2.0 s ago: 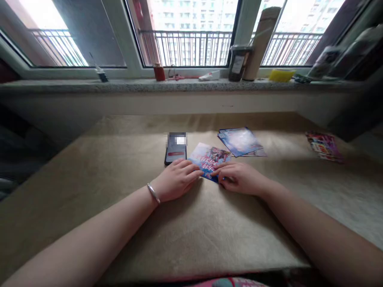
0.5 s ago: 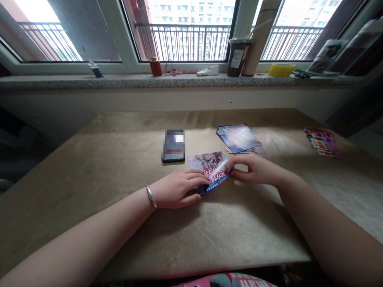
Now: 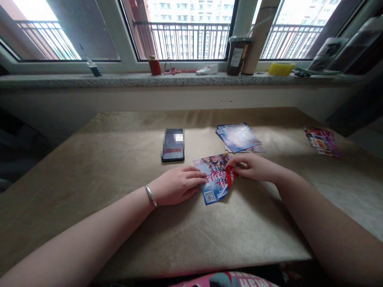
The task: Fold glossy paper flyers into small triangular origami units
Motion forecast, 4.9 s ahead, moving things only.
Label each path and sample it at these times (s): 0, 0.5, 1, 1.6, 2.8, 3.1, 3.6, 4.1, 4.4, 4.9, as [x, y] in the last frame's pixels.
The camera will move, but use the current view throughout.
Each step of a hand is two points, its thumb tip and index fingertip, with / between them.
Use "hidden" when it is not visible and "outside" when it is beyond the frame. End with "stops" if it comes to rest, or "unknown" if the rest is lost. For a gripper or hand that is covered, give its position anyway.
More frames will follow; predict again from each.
red and blue glossy paper flyer: [215, 177] [213, 183] [213, 184] [209, 183] [207, 179] stops
left hand: [198, 189]/[208, 183] [199, 190]/[210, 188] [205, 197]/[214, 182] [198, 189]/[206, 183] [187, 185]/[195, 186] [187, 182]/[196, 182] [187, 182]/[196, 182] [190, 183]/[199, 182] [192, 180]/[198, 180] [198, 183]/[201, 178]
right hand: [234, 171]/[227, 173] [218, 172]/[209, 172] [215, 169]/[207, 169] [222, 181]/[213, 178] [219, 190]/[203, 171] [216, 188]/[201, 172] [213, 184]/[201, 173] stops

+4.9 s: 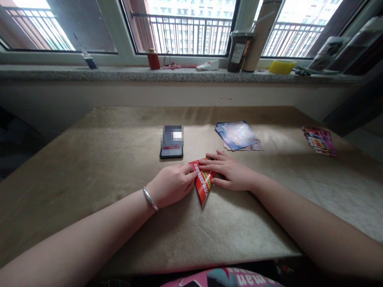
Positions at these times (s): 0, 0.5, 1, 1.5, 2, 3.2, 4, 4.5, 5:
left hand: [196, 180]/[199, 176] [199, 180]/[199, 177] [200, 183]/[196, 179] [201, 181]/[200, 175] [201, 183]/[206, 174] [202, 184]/[210, 174] [205, 184]/[212, 175] [203, 185]/[214, 180] [203, 186]/[215, 181]
right hand: [211, 182]/[198, 168] [211, 182]/[198, 168] [212, 180]/[199, 171] [212, 180]/[200, 172] [213, 181]/[205, 176] [216, 179]/[213, 182] [219, 180]/[215, 183] [219, 179]/[217, 183] [221, 174]/[219, 178]

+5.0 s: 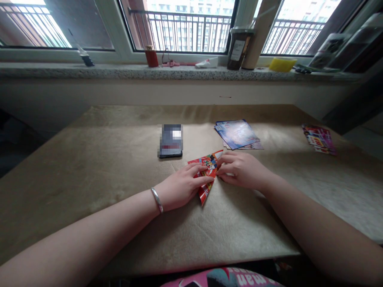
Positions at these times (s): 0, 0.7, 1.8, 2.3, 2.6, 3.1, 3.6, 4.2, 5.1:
right hand: [221, 173]/[219, 177] [223, 167]/[224, 170] [226, 158]/[225, 159] [227, 153]/[227, 155] [226, 158]/[226, 162] [223, 173]/[223, 179] [222, 183]/[220, 189] [223, 178]/[222, 182] [228, 151]/[226, 151]

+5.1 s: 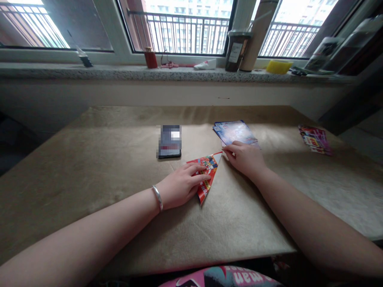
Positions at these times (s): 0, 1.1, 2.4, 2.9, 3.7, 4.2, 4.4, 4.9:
red and blue glossy paper flyer: [205, 172] [207, 165] [206, 160] stops
left hand: [201, 184]/[212, 179] [200, 192]/[214, 190] [198, 175]/[207, 170] [196, 173]/[200, 173] [195, 168]/[200, 170] [194, 171]/[194, 171] [191, 170]/[191, 170] [187, 170]/[186, 172]
right hand: [226, 151]/[223, 152] [222, 161]/[221, 161] [215, 171]/[206, 171] [216, 171]/[206, 172] [211, 172]/[204, 172] [215, 171]/[207, 171] stops

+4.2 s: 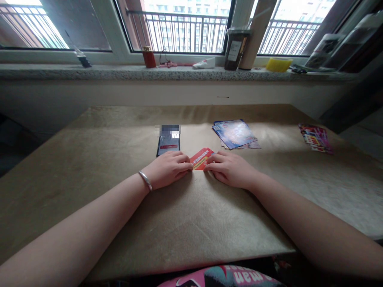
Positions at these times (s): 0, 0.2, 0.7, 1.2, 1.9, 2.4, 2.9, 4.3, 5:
left hand: [191, 170]/[192, 170] [188, 170]/[188, 170] [184, 170]/[183, 171] [179, 171]/[178, 173] [183, 171]/[185, 169] [190, 173]/[199, 169] [189, 173]/[197, 170] [186, 174]/[185, 176] [187, 172]/[191, 172]
right hand: [213, 170]/[205, 171] [213, 170]/[205, 171] [214, 171]/[206, 171] [215, 170]/[206, 172] [213, 168]/[204, 170] [214, 169]/[202, 169] [221, 166]/[209, 168] [242, 159]/[230, 165] [240, 156]/[237, 162]

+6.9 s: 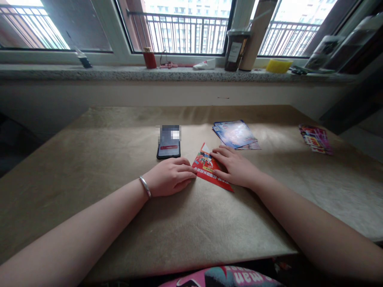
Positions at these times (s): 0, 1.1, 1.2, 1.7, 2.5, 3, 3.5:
red and blue glossy paper flyer: [208, 169] [207, 166] [207, 166] [207, 165] [210, 167] [214, 163] [212, 163]
right hand: [213, 172]/[209, 155] [210, 183]/[207, 162] [210, 182]/[207, 163] [213, 179]/[212, 172] [218, 165]/[218, 167] [226, 156]/[230, 160] [226, 158]/[231, 162]

